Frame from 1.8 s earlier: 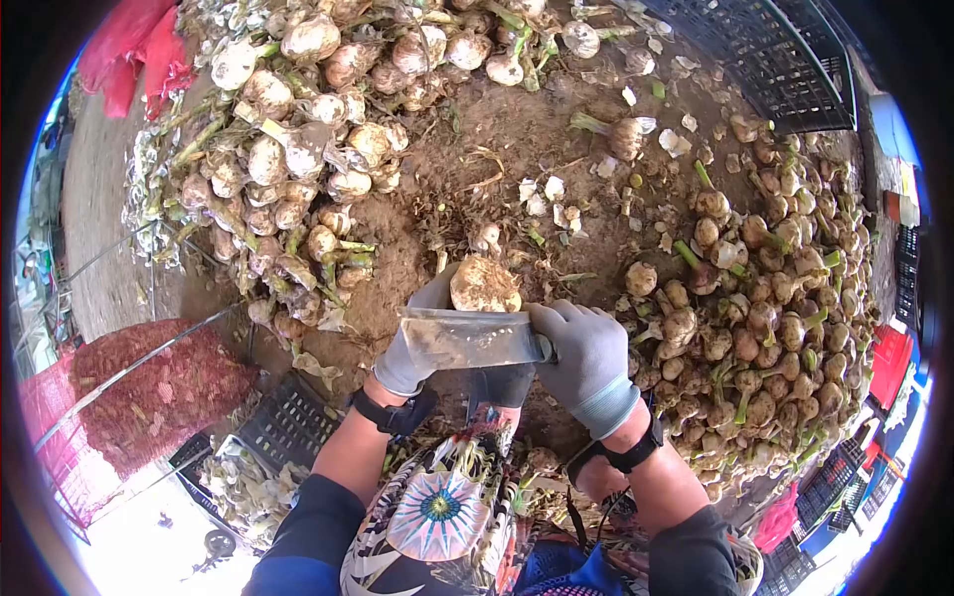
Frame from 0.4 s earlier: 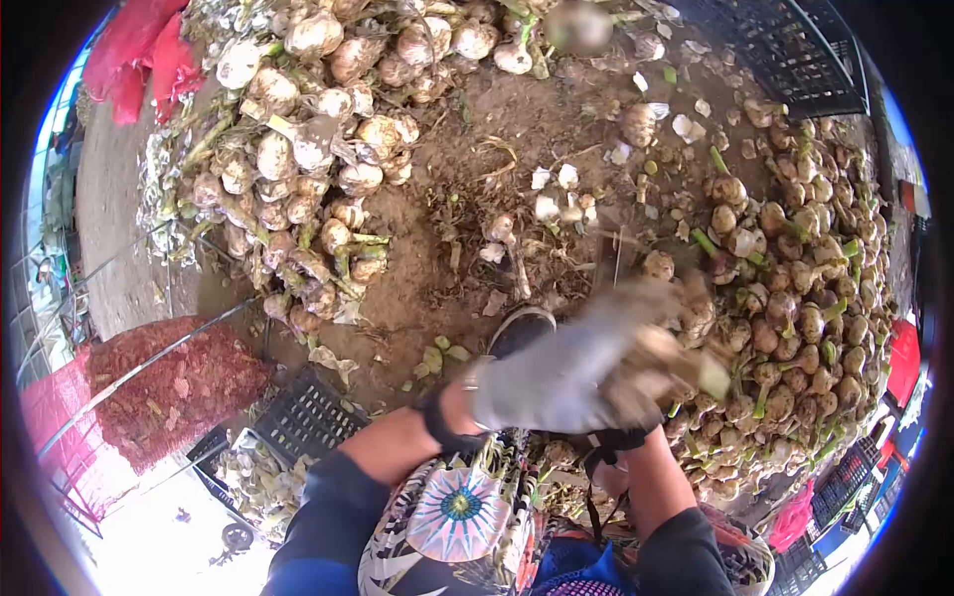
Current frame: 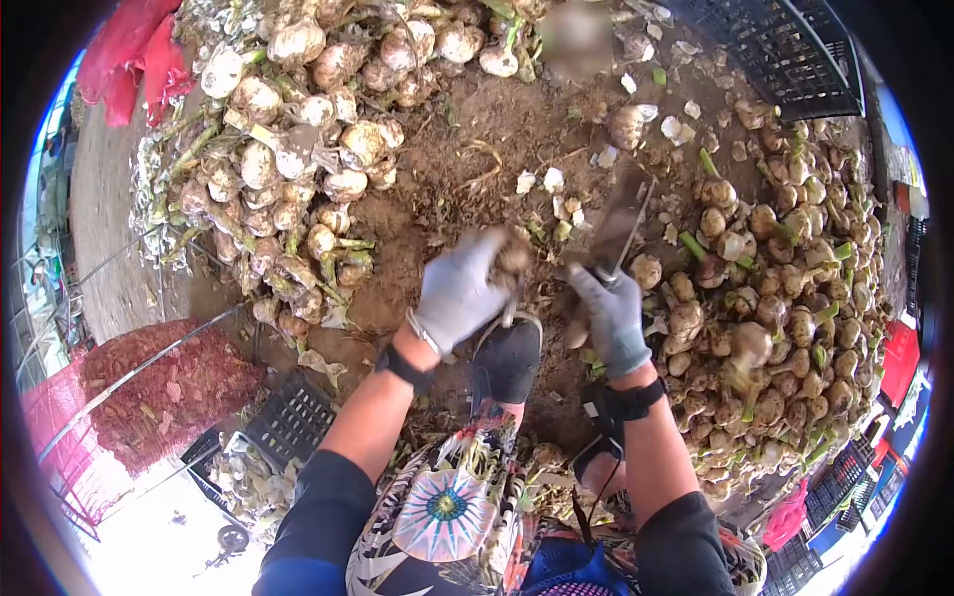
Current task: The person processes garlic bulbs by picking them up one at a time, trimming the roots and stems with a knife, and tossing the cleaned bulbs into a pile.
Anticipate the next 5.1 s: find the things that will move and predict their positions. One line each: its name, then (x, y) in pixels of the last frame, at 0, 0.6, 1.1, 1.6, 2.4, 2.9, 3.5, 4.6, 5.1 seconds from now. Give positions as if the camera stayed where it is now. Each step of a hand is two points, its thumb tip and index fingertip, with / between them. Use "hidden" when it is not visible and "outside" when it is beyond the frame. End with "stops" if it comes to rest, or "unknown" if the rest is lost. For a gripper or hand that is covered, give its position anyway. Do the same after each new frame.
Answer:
steel cleaver: (622, 221) (494, 319) (542, 275) (583, 306) (604, 254) (485, 318) (522, 294) (566, 256) (624, 211)
garlic bulb: (510, 261) (519, 293) (516, 321) (544, 309) hidden hidden hidden hidden hidden
garlic bulb: hidden hidden hidden hidden (478, 275) (504, 286) (510, 320) (626, 348) hidden
left hand: (498, 279)/(500, 236) (519, 337)/(505, 270) (524, 345)/(525, 296) (548, 359)/(564, 352) (488, 287)/(459, 255) (517, 332)/(490, 257) (523, 357)/(508, 278) (592, 349)/(607, 284) (505, 264)/(504, 231)
right hand: (571, 276)/(568, 270) (552, 342)/(554, 319) (564, 324)/(569, 301) (569, 349)/(571, 339) (541, 310)/(539, 291) (540, 341)/(544, 306) (558, 335)/(562, 311) (559, 319)/(551, 314) (574, 269)/(566, 264)

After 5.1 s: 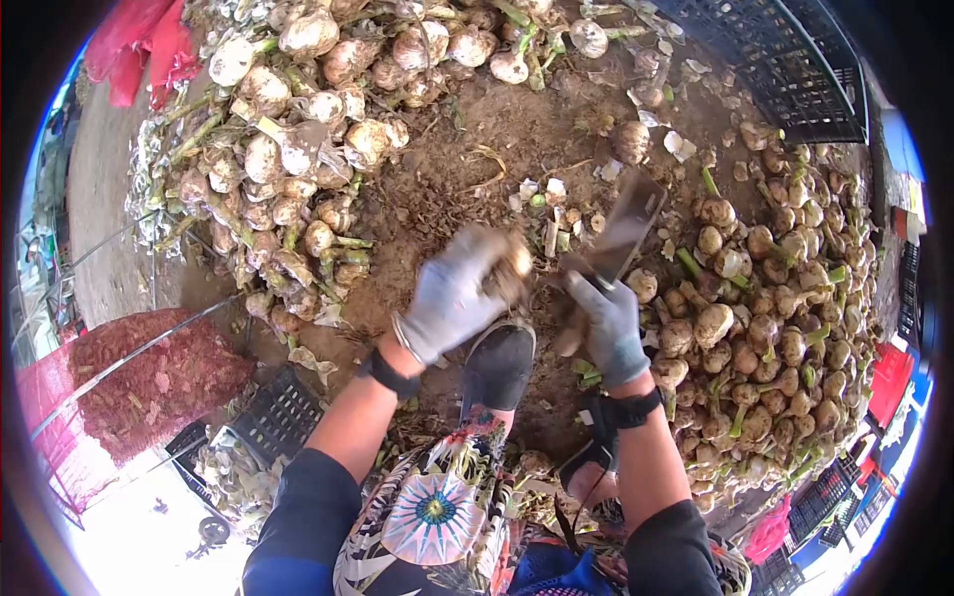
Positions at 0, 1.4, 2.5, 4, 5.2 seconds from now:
steel cleaver: (626, 226) (526, 302) (799, 380) (664, 436) (452, 369)
garlic bulb: (508, 261) (492, 319) hidden hidden hidden
left hand: (505, 272)/(506, 239) (508, 368)/(514, 361) (428, 381)/(416, 352) (377, 351)/(361, 337) (452, 371)/(431, 297)
right hand: (572, 281)/(565, 275) (554, 359)/(557, 338) (641, 417)/(650, 377) (593, 473)/(601, 448) (516, 390)/(525, 362)

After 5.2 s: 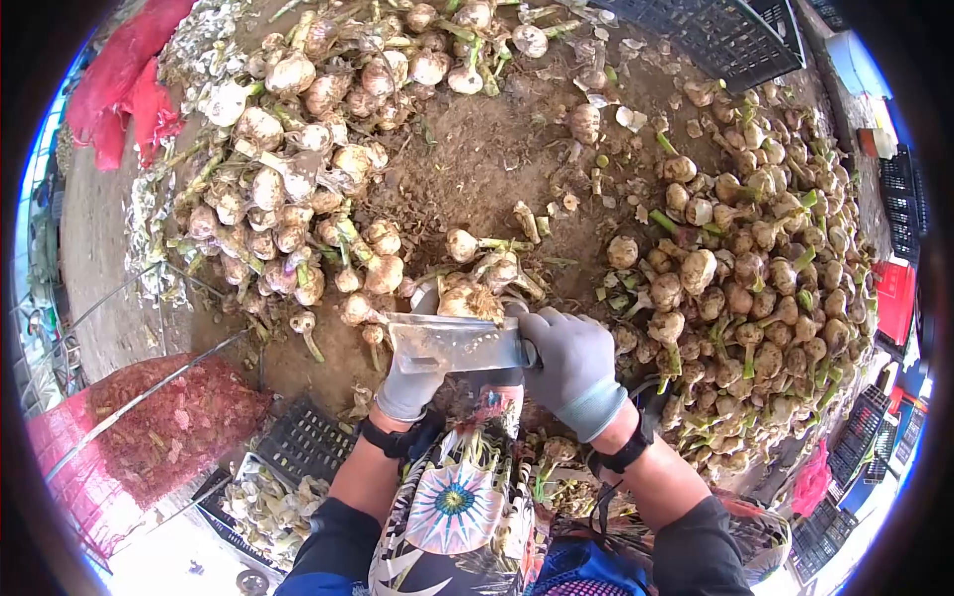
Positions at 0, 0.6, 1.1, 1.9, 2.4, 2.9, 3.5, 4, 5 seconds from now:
steel cleaver: (456, 344) (505, 301) (591, 267) (603, 226) (611, 196) (479, 319) (508, 277) (540, 280) (625, 245)
garlic bulb: (470, 304) (511, 377) (494, 347) (627, 283) hidden hidden hidden hidden hidden
garlic bulb: (462, 246) (462, 246) (462, 246) (462, 246) (506, 266) (495, 281) (495, 317) (486, 297) hidden
garlic bulb: (501, 268) (501, 268) (501, 268) (501, 268) hidden hidden hidden hidden (560, 294)
left hand: (457, 352)/(428, 289) (510, 381)/(508, 320) (493, 357)/(503, 315) (565, 284)/(533, 220) (496, 285)/(495, 231) (491, 320)/(495, 278) (513, 354)/(491, 286) (514, 343)/(540, 327) (544, 311)/(552, 257)
right hand: (519, 355)/(521, 326) (559, 330)/(559, 322) (555, 320)/(548, 309) (553, 337)/(555, 325) (561, 268)/(558, 251) (543, 328)/(538, 296) (564, 325)/(564, 305) (567, 335)/(569, 321) (578, 285)/(571, 274)

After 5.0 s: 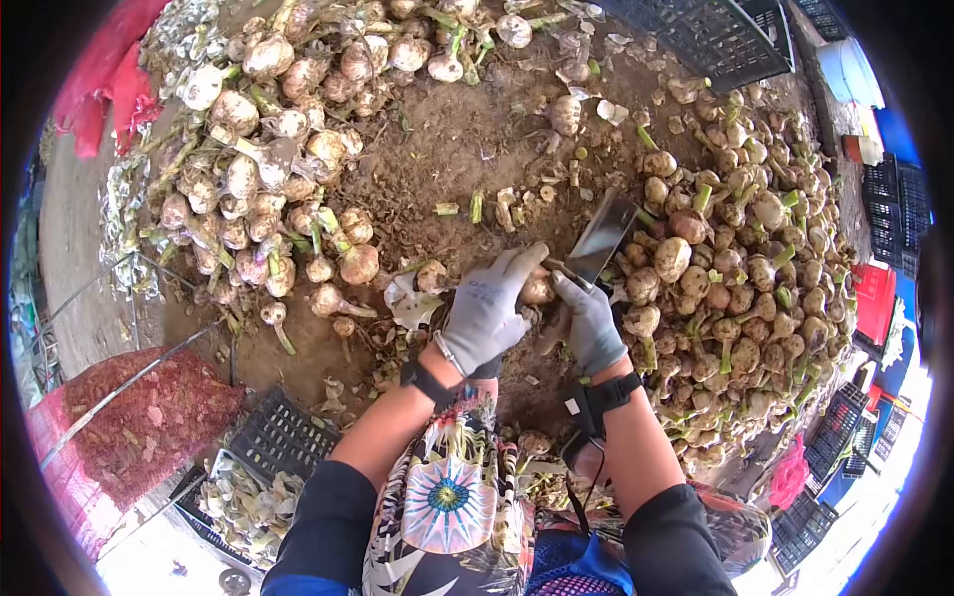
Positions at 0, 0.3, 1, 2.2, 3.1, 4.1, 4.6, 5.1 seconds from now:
steel cleaver: (602, 237) (581, 217) (530, 245) (589, 248) (460, 322) (468, 337) (543, 259) hidden
garlic bulb: (535, 286) (488, 278) (501, 363) hidden hidden hidden hidden hidden
garlic bulb: (432, 277) (432, 277) (432, 277) (441, 282) (469, 289) (478, 304) (456, 319) (685, 274)
left hand: (519, 303)/(528, 248) (491, 308)/(484, 254) (502, 375)/(508, 307) (443, 302)/(433, 257) (469, 331)/(454, 274) (481, 348)/(477, 289) (443, 288)/(460, 285) (559, 251)/(543, 207)
right hand: (554, 277)/(546, 266) (524, 292)/(525, 263) (552, 296)/(551, 285) (538, 301)/(538, 286) (525, 332)/(517, 306) (526, 347)/(523, 325) (525, 321)/(526, 308) (528, 335)/(528, 325)

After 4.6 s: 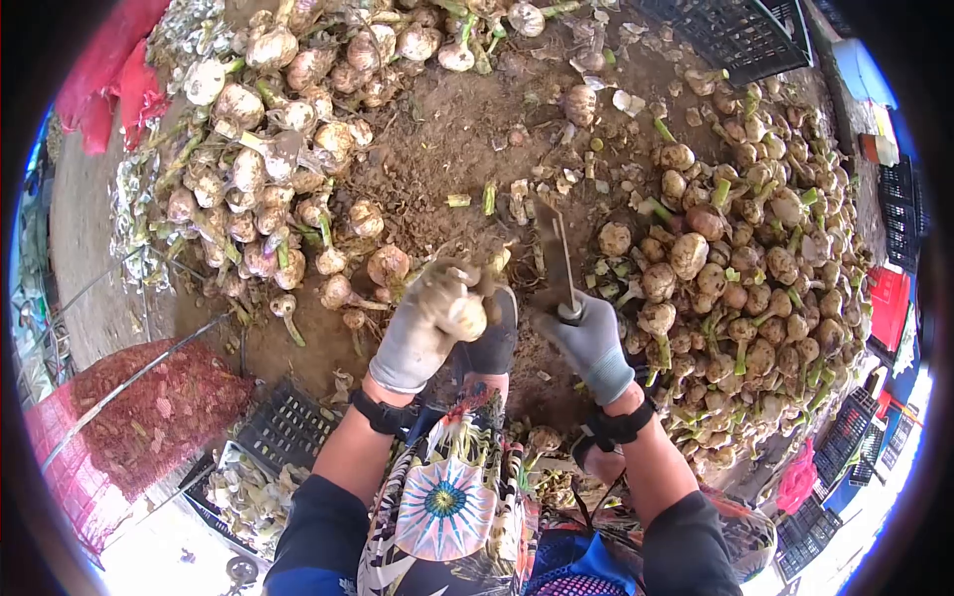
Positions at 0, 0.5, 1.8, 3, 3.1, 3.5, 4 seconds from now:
steel cleaver: (556, 253) hidden (438, 321) (589, 256) (576, 240) (486, 277) (592, 237)
garlic bulb: (464, 316) (704, 275) hidden hidden hidden hidden hidden
garlic bulb: (389, 265) (389, 265) (445, 290) (486, 335) (485, 329) (428, 322) hidden
left hand: (452, 283)/(470, 280) (572, 246)/(555, 200) (448, 328)/(435, 273) (493, 345)/(506, 295) (480, 316)/(490, 278) (465, 323)/(464, 294) (378, 239)/(354, 207)
right hand: (537, 317)/(538, 303) (540, 331)/(541, 320) (503, 345)/(504, 320) (544, 314)/(531, 309) (529, 305)/(512, 295) (524, 319)/(528, 298) (547, 297)/(544, 286)

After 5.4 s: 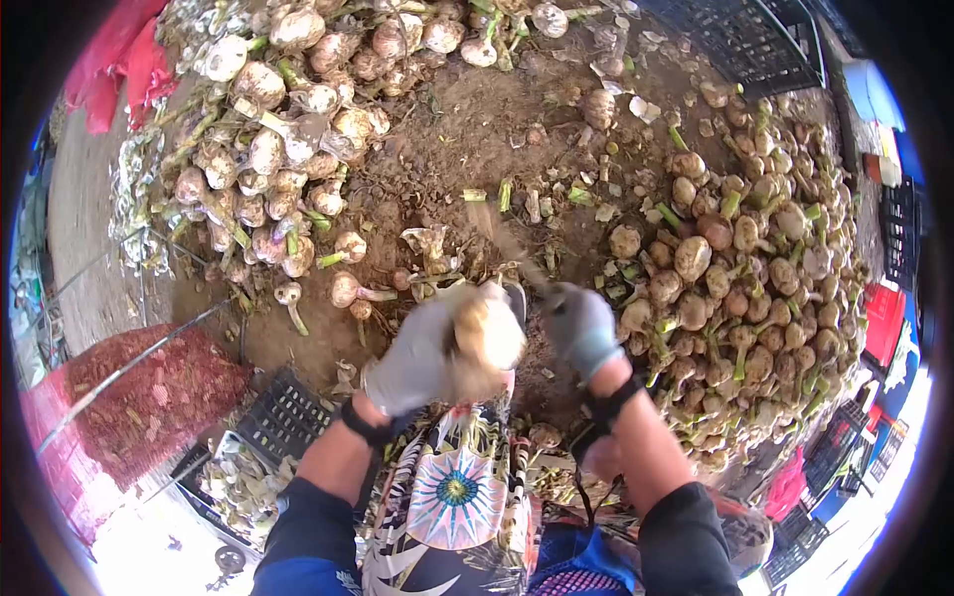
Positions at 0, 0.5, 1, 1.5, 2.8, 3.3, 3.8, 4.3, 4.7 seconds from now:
steel cleaver: (507, 243) (535, 253) (620, 244) (545, 206) (567, 264) (609, 256) (539, 226) (462, 305) (546, 260)
garlic bulb: (486, 334) (459, 280) hidden hidden hidden hidden hidden hidden hidden
garlic bulb: (344, 289) (344, 289) (340, 290) (464, 281) (485, 291) hidden hidden hidden hidden
garlic bulb: (350, 247) (350, 247) (350, 247) (350, 247) (350, 247) (350, 247) (468, 261) (468, 275) (480, 302)
left hand: (512, 389)/(510, 313) (472, 316)/(487, 303) (360, 285)/(321, 271) (484, 317)/(471, 260) (503, 344)/(525, 314) (351, 280)/(320, 251) (499, 288)/(477, 254) (484, 324)/(467, 258) (508, 347)/(495, 279)
right hand: (555, 317)/(551, 303) (567, 310)/(570, 303) (580, 299)/(578, 290) (491, 278)/(487, 256) (555, 298)/(553, 293) (568, 296)/(573, 287) (531, 281)/(535, 259) (519, 323)/(513, 296) (562, 308)/(565, 298)

